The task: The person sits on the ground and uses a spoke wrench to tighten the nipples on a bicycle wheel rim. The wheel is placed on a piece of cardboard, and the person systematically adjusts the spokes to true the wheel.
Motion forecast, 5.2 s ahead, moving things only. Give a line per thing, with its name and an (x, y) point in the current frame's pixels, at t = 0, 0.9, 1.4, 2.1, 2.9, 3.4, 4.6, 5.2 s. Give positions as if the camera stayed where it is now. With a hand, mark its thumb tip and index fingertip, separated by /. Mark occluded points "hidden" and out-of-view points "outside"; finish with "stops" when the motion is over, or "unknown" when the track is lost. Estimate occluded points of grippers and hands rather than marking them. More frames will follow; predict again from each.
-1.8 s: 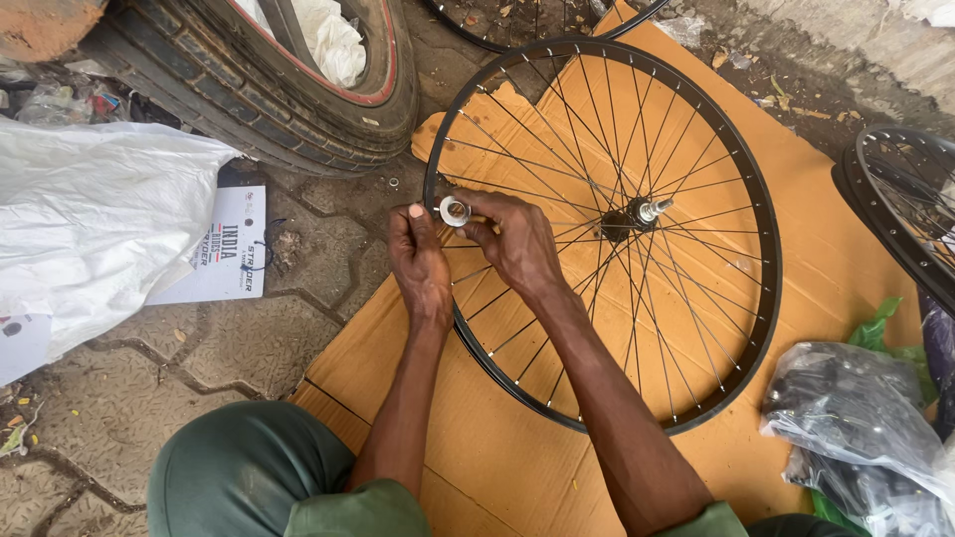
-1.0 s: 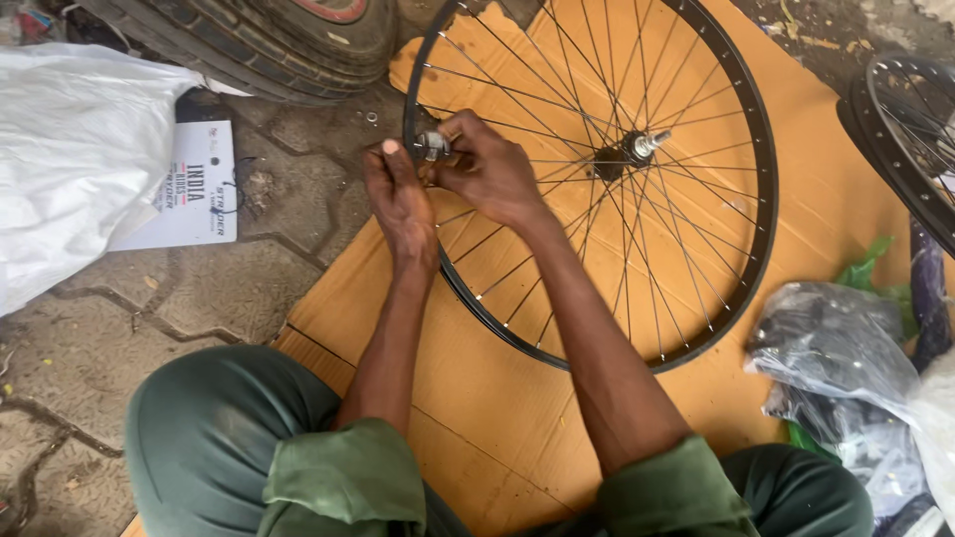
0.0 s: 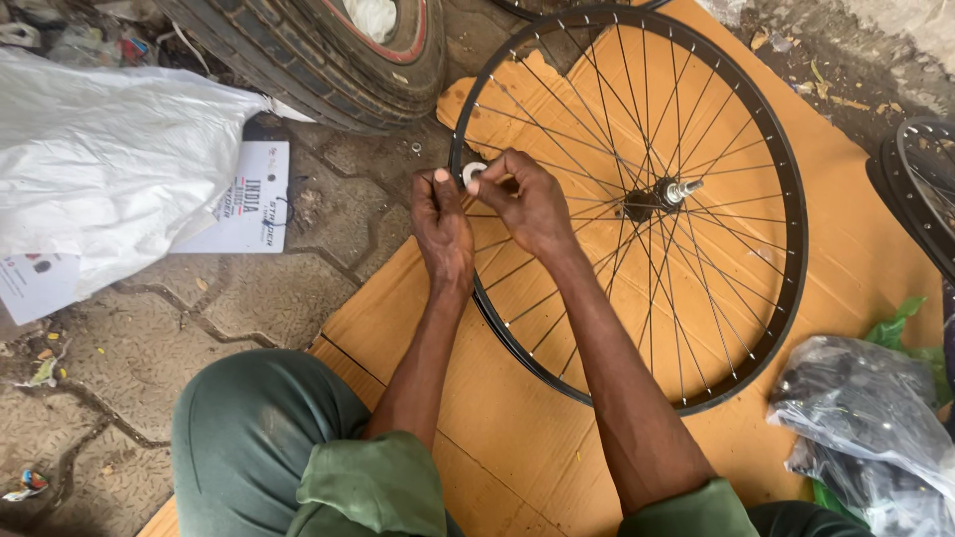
round silver spoke wrench: (475, 175) (491, 208) (467, 208) (473, 211) (469, 212) (468, 209) (466, 210) (497, 219)
left hand: (440, 170)/(454, 189) (434, 164)/(440, 219) stops
right hand: (468, 184)/(484, 181) (493, 228)/(488, 192) (475, 241)/(484, 218) (480, 231)/(480, 212) (475, 234)/(482, 218) (459, 221)/(464, 202) (469, 225)/(475, 208) (490, 241)/(489, 211)

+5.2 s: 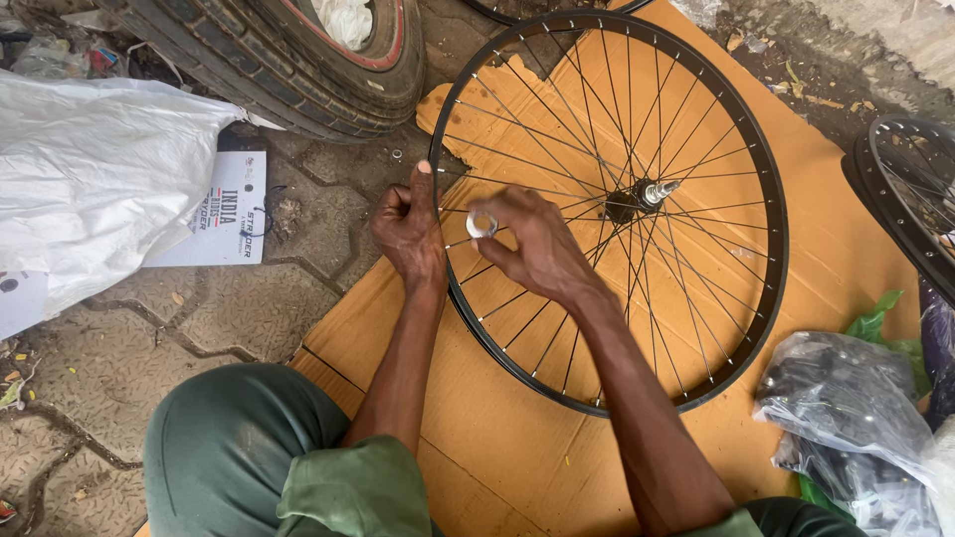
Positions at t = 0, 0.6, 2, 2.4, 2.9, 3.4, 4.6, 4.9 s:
round silver spoke wrench: (480, 224) (464, 246) (457, 173) (458, 175) (464, 174) (455, 207) stops
left hand: (421, 165)/(421, 219) (422, 165)/(419, 219) (424, 165)/(441, 180) (424, 166)/(440, 185) (418, 168)/(422, 218) stops
right hand: (474, 246)/(472, 216) (451, 270)/(459, 245) (454, 193)/(461, 171) (463, 182)/(473, 167) (464, 199)/(472, 180) (452, 228)/(448, 186) (467, 233)/(474, 212) (463, 230)/(472, 209)

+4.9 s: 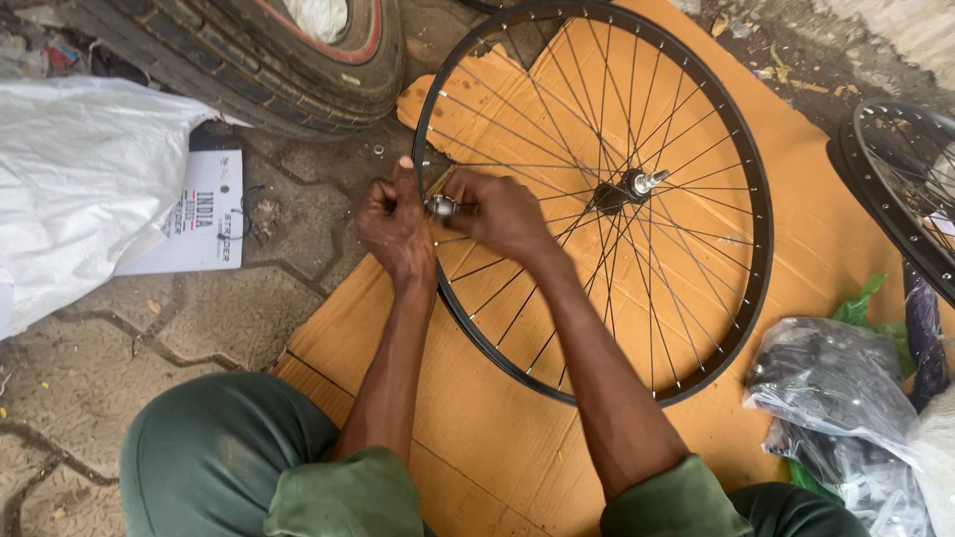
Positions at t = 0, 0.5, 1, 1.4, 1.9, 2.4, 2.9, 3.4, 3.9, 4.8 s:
round silver spoke wrench: (440, 206) (438, 205) (438, 202) (438, 202) (440, 207) (452, 200) (447, 243) stops
right hand: (450, 226)/(458, 204) (448, 234)/(444, 204) (431, 221)/(434, 175) (431, 214)/(439, 186) (443, 223)/(451, 200) (453, 224)/(460, 201) (460, 250)/(462, 226) (454, 259)/(459, 238) (436, 259)/(445, 244) (443, 272)/(450, 241)

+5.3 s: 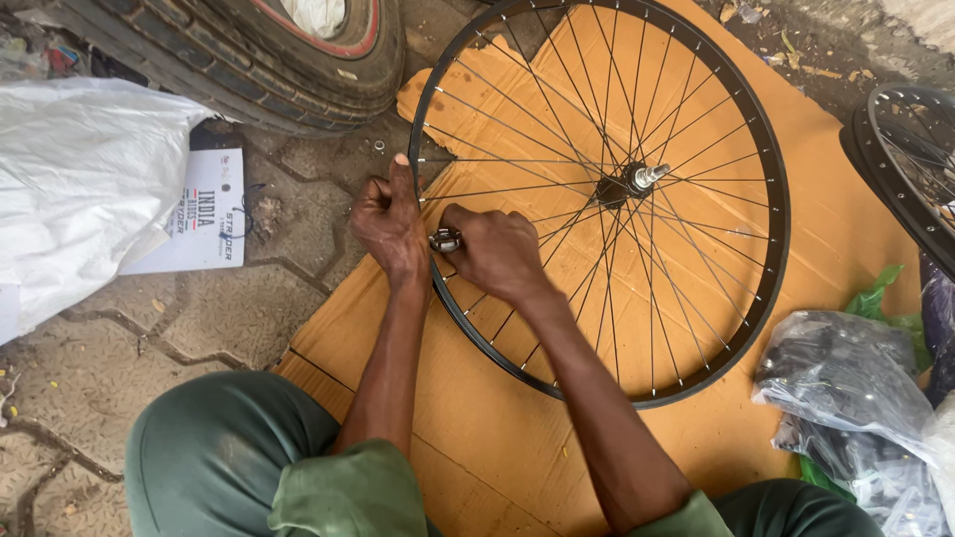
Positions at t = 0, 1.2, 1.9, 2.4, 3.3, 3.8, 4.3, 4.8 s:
round silver spoke wrench: (445, 239) (438, 225) (440, 187) (441, 191) (440, 190) (440, 192) (438, 192) (432, 186)
right hand: (444, 249)/(452, 230) (455, 240)/(457, 236) (431, 213)/(423, 186) (450, 218)/(456, 201) (445, 219)/(450, 192) (439, 221)/(448, 191) (436, 222)/(447, 194) (431, 195)/(430, 171)

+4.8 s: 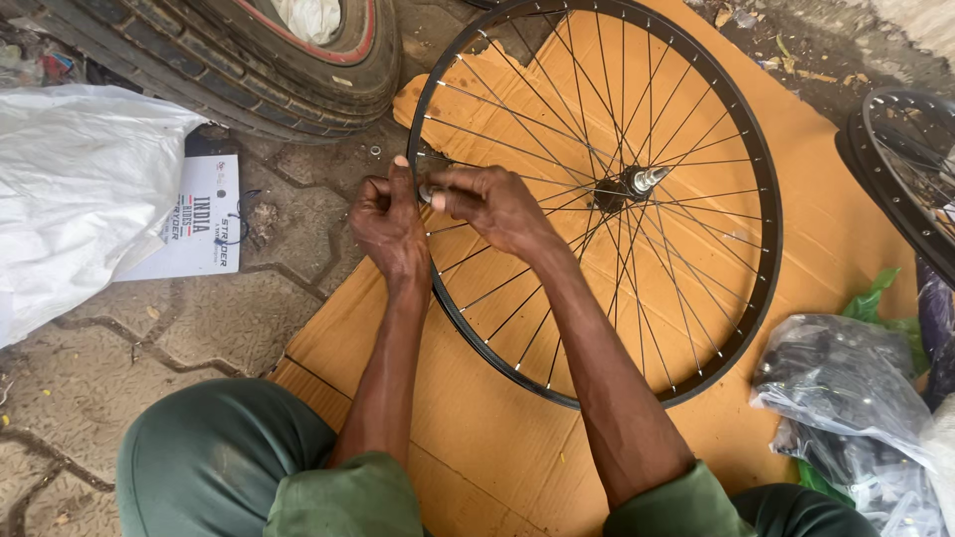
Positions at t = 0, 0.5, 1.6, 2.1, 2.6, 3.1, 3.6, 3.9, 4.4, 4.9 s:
round silver spoke wrench: (428, 191) (429, 195) (436, 193) (454, 190) (448, 229) (444, 232) stops
right hand: (428, 200)/(427, 176) (437, 204)/(456, 203) (428, 213)/(440, 203) (449, 208)/(469, 192) (446, 245)/(448, 219) (459, 247)/(461, 221) (450, 247)/(454, 226) (448, 241)/(453, 213) (457, 241)/(459, 224) (448, 245)/(451, 222)

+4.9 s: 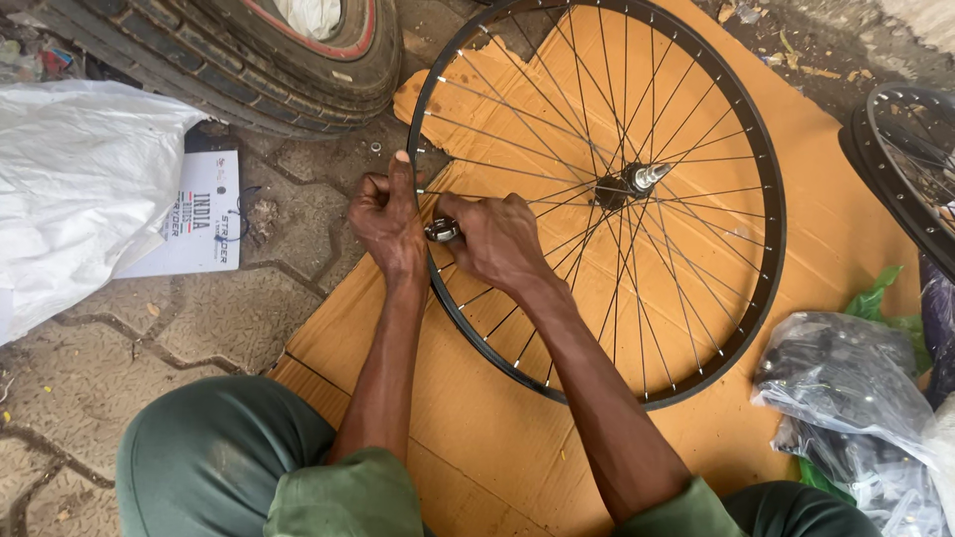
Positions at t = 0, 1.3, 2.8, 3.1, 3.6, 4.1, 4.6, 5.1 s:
round silver spoke wrench: (442, 230) (438, 224) (435, 184) stops
right hand: (449, 242)/(452, 219) (440, 247)/(451, 234) (422, 218)/(431, 185) (436, 221)/(447, 200) (426, 197)/(435, 171) (449, 210)/(453, 190) (443, 217)/(451, 195) (426, 205)/(437, 185)

